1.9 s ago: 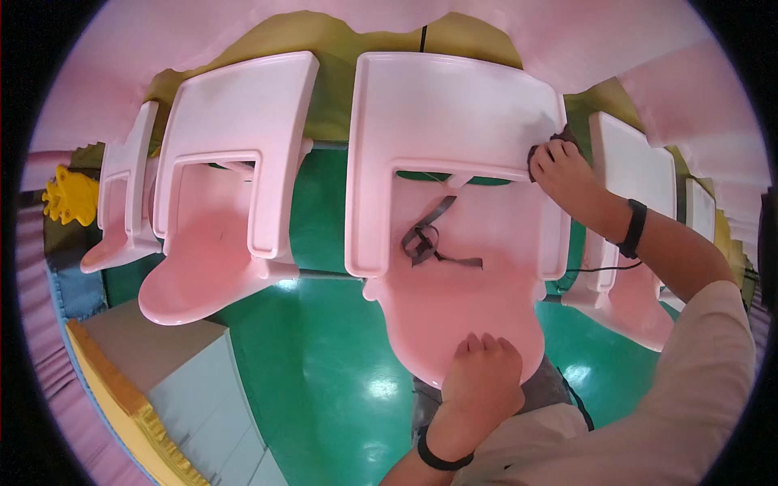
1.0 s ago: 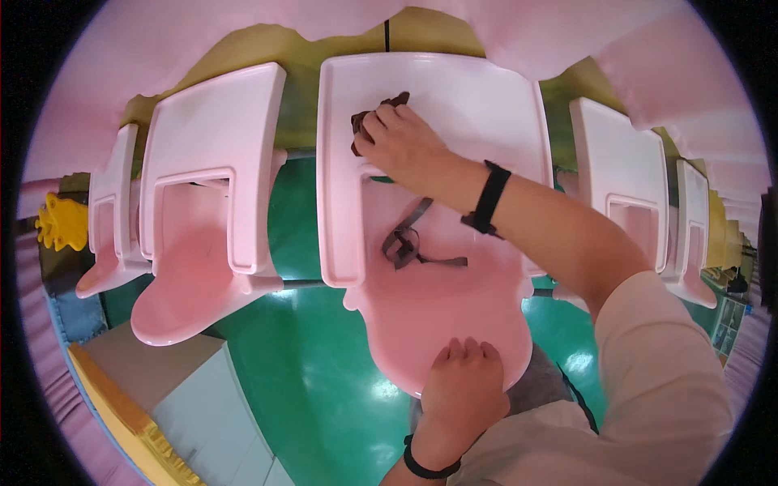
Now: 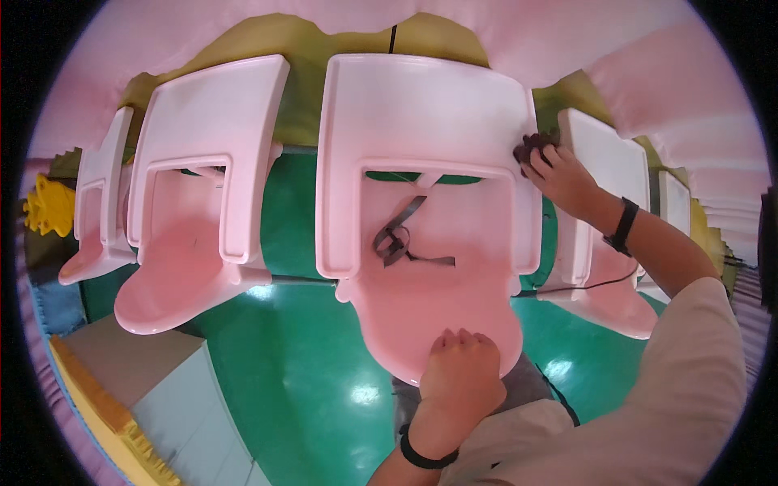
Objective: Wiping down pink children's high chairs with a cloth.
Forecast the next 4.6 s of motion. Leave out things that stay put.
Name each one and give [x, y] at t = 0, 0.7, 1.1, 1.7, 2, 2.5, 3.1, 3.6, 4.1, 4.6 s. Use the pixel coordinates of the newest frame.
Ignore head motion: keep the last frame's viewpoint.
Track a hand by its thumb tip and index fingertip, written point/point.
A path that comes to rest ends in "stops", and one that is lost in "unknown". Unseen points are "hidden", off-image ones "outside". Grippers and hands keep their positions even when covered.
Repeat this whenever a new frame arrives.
dark brown cleaning cloth: [534, 149] [536, 167] [534, 117] [531, 90] [531, 85] [516, 72] [418, 55] [380, 55] [370, 56] [371, 80]
left hand: [478, 374]/[471, 356] [476, 374]/[471, 354] [477, 374]/[471, 354] [484, 370]/[473, 345] [487, 368]/[475, 343] [491, 368]/[478, 339] [493, 367]/[480, 338] [501, 365]/[485, 343] [503, 368]/[489, 349] [498, 368]/[483, 343]
right hand: [544, 179]/[527, 163] [547, 204]/[532, 187] [549, 143]/[533, 126] [544, 109]/[524, 88] [543, 105]/[526, 86] [524, 92]/[510, 77] [423, 70]/[421, 62] [378, 66]/[361, 54] [377, 67]/[351, 57] [382, 89]/[356, 85]

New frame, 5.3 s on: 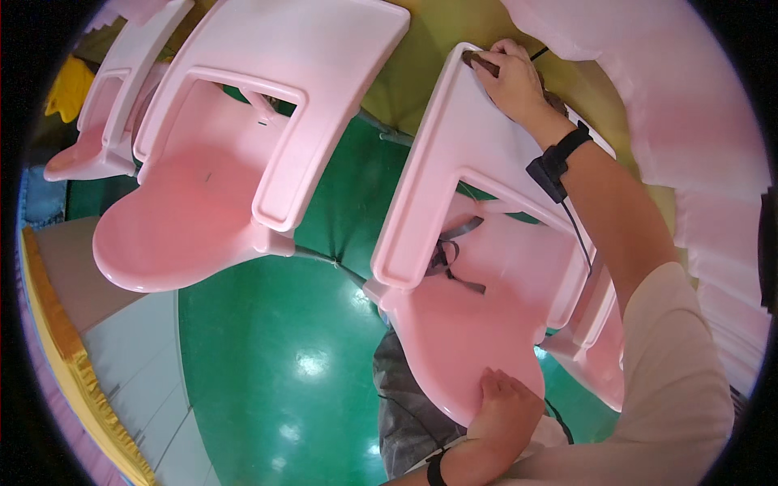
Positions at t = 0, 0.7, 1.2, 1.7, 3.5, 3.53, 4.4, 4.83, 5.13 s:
dark brown cleaning cloth: [486, 66] [486, 70] [517, 121] [532, 191] [442, 110] [427, 114] [476, 280] [561, 301] [498, 391]
left hand: [511, 410]/[505, 381] [514, 410]/[507, 383] [500, 408]/[495, 394] [493, 402]/[491, 393] [478, 410]/[476, 386] [479, 409]/[477, 386] [478, 391]/[474, 377] [353, 410]/[345, 378] [228, 434]/[223, 419]
right hand: [477, 66]/[476, 54] [466, 53]/[469, 46] [455, 121]/[454, 110] [543, 182]/[546, 164] [440, 141]/[453, 120] [433, 146]/[445, 122] [504, 273]/[460, 260] [592, 292]/[561, 258] [559, 387]/[505, 328]

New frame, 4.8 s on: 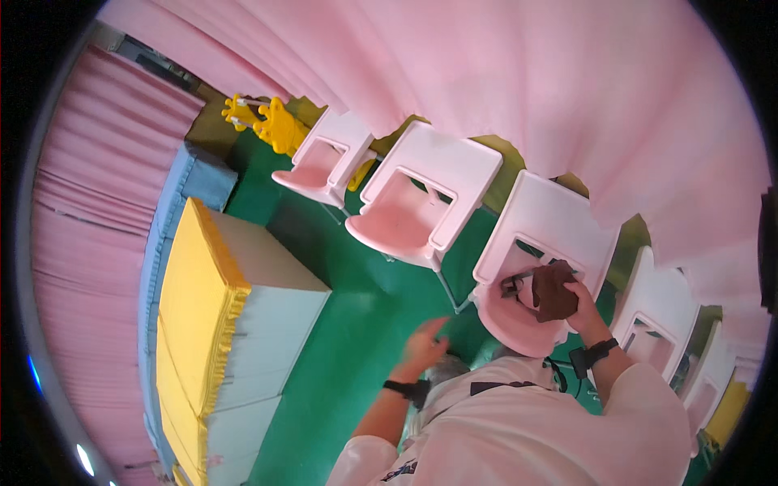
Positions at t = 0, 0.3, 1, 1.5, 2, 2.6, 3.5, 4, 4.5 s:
dark brown cleaning cloth: [553, 290] [498, 288] [461, 243] [459, 222] [445, 240] [481, 179] [474, 173] [480, 180] [421, 172]
left hand: [444, 343]/[446, 324] [341, 375]/[343, 367] [319, 307]/[326, 299] [350, 242]/[362, 227] [355, 253]/[365, 244] [359, 261]/[379, 248] stops
right hand: [567, 283]/[555, 271] [514, 279]/[501, 265] [470, 222]/[471, 220] [461, 232]/[468, 221] [443, 258]/[447, 252] [480, 190]/[487, 181] [470, 172]/[479, 167] [474, 181]/[485, 177] [425, 180]/[431, 175]

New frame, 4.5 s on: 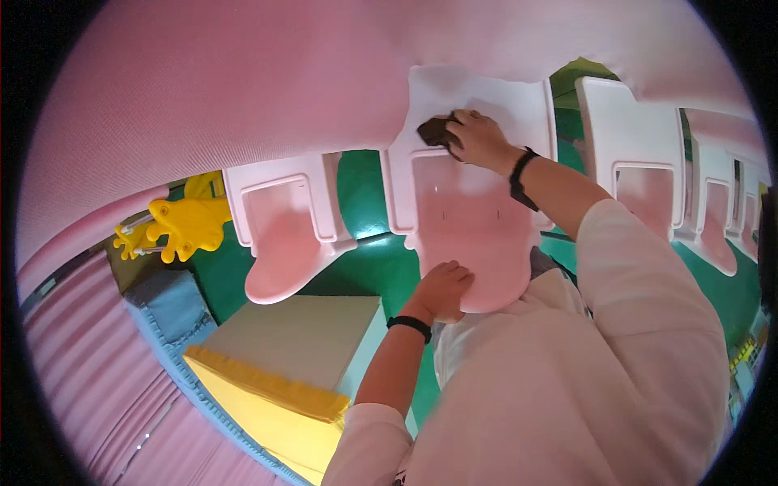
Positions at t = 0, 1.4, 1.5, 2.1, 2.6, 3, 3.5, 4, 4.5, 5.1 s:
dark brown cleaning cloth: [438, 132] [447, 79] [439, 76] [465, 76] [400, 220] [403, 206] [407, 188] [399, 224] [438, 93] [408, 140]
left hand: [456, 306]/[470, 279] [461, 315]/[474, 280] [461, 316]/[473, 282] [466, 309]/[475, 278] [467, 305]/[473, 283] [470, 308]/[479, 275] [469, 309]/[473, 283] [472, 308]/[477, 276] [468, 309]/[475, 279] [462, 310]/[471, 280]
right hand: [453, 141]/[454, 128] [448, 80]/[457, 71] [433, 86]/[442, 73] [463, 65]/[473, 62] [407, 227]/[405, 216] [393, 94]/[396, 84] [412, 173]/[409, 167] [410, 231]/[409, 223] [428, 82]/[425, 70] [407, 131]/[399, 117]

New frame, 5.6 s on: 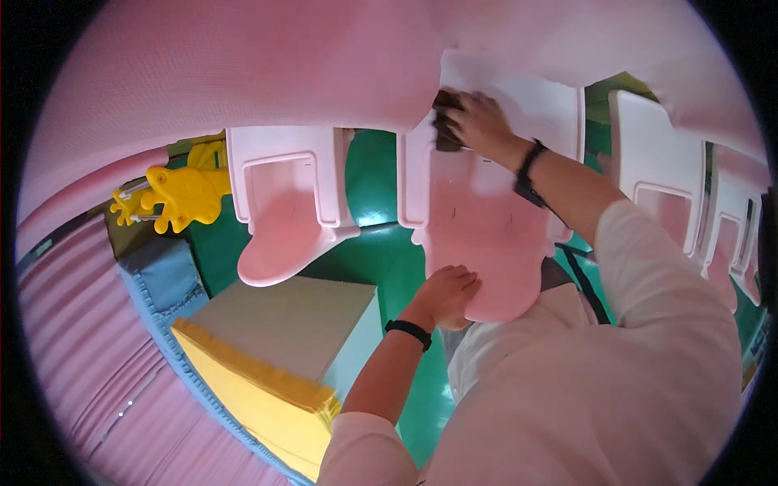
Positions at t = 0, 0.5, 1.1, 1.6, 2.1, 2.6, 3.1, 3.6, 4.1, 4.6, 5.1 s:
dark brown cleaning cloth: [446, 120] [474, 123] [490, 108] [482, 109] [459, 116] [433, 122] [552, 123] [441, 112] [541, 109] [569, 203] [525, 299]
left hand: [461, 313]/[476, 285] [467, 314]/[479, 285] [468, 313]/[479, 285] [469, 308]/[477, 290] [470, 315]/[480, 284] [471, 311]/[482, 285] [473, 317]/[481, 284] [469, 316]/[483, 284] [466, 304]/[476, 279] [447, 280]/[453, 262] [338, 291]/[343, 286]
right hand: [453, 126]/[445, 111] [479, 128]/[483, 107] [481, 104]/[484, 75] [475, 103]/[477, 71] [455, 106]/[462, 80] [414, 105]/[421, 87] [554, 126]/[563, 114] [408, 86]/[415, 76] [545, 118]/[551, 103] [579, 191]/[570, 193] [532, 284]/[522, 284]

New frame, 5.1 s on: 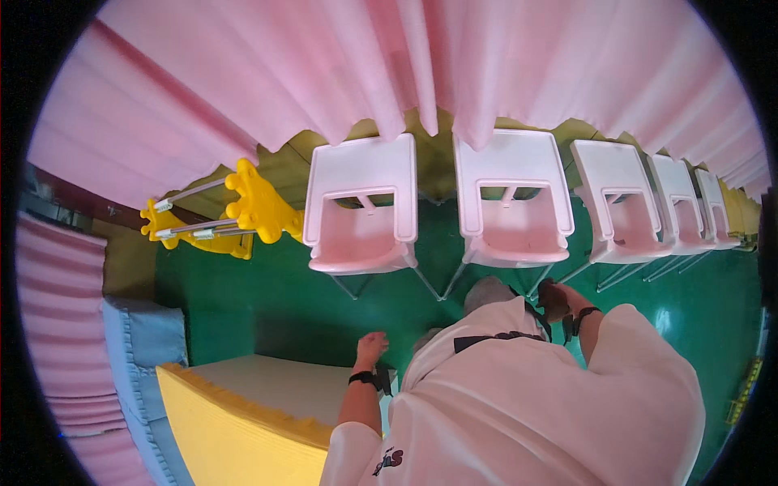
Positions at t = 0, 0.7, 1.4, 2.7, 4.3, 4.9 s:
dark brown cleaning cloth: [553, 300] [436, 242] [394, 239] [394, 226] [392, 225] [403, 196]
left hand: [381, 335]/[384, 334] [330, 293]/[331, 287] [345, 279]/[340, 281] [347, 273]/[342, 276] stops
right hand: [555, 284]/[547, 290] [427, 230]/[431, 234] [400, 252]/[402, 245] [398, 234]/[403, 224] [394, 233]/[399, 223] [396, 199]/[400, 188]

